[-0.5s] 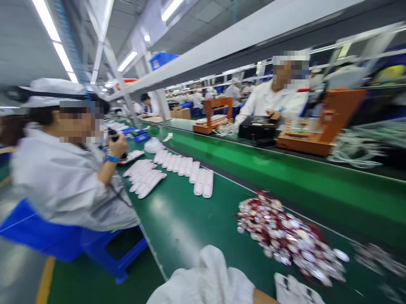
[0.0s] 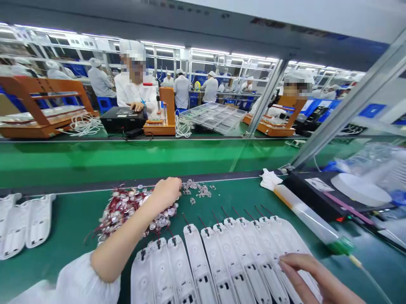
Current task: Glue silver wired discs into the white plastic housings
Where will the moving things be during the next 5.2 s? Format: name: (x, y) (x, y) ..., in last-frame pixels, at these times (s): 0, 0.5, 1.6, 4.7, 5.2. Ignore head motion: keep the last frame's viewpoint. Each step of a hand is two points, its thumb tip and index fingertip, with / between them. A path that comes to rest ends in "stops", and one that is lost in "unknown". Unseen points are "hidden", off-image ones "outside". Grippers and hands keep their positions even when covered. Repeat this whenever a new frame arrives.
left hand: (180, 187)/(178, 186) (179, 184)/(176, 181) (191, 228)/(197, 232) (205, 196)/(208, 196) unknown

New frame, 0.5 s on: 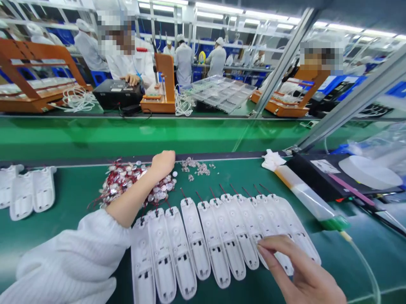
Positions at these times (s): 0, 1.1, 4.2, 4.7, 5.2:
left hand: (178, 161)/(174, 159) (186, 200)/(192, 204) (202, 172)/(205, 172) unknown

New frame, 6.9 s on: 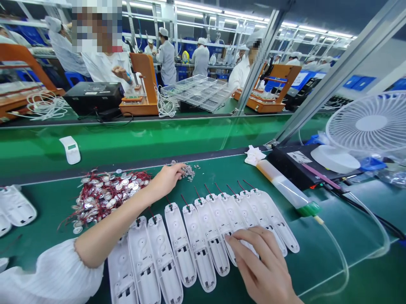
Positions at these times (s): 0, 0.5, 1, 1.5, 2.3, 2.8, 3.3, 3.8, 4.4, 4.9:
white plastic housing: (224, 227) (224, 227) (224, 227) (224, 227) (224, 223) (222, 221) stops
small metal spring contact: hidden hidden hidden (192, 171) (215, 204) (216, 219) (212, 228) (210, 226) (209, 230) (229, 239)
left hand: (178, 172)/(184, 173) (188, 193)/(190, 197) (193, 191)/(193, 187) (187, 173)/(190, 175) (212, 202)/(218, 207) (211, 214)/(213, 223) (209, 225)/(209, 229) (205, 223)/(211, 232) (204, 226)/(211, 235) (220, 244)/(230, 248)
right hand: (244, 243)/(228, 240) (237, 234)/(224, 233) (251, 238)/(242, 241) (262, 262)/(243, 264) (258, 271)/(236, 253) (246, 254)/(235, 253) (242, 249)/(235, 255) (241, 247)/(232, 249) (241, 246)/(231, 253) (237, 239)/(231, 240)

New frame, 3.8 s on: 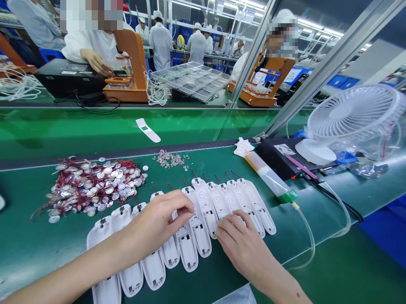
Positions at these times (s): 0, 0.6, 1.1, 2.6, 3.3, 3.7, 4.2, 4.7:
small metal spring contact: (193, 212) (192, 216) (210, 224) (218, 233) hidden hidden hidden hidden
small metal spring contact: hidden hidden hidden (193, 213) (207, 236) (241, 230) (246, 238) (240, 237)
left hand: (188, 209)/(194, 217) (188, 213)/(194, 220) (202, 228)/(211, 231) (192, 214)/(192, 215) (202, 233)/(208, 241) (165, 172)/(168, 171) (169, 162)/(169, 163) (167, 157)/(171, 159)
right hand: (223, 230)/(215, 233) (223, 230)/(213, 237) (218, 223)/(212, 224) (228, 234)/(216, 235) (217, 235)/(208, 239) (246, 232)/(240, 232) (263, 240)/(247, 240) (253, 241)/(238, 240)

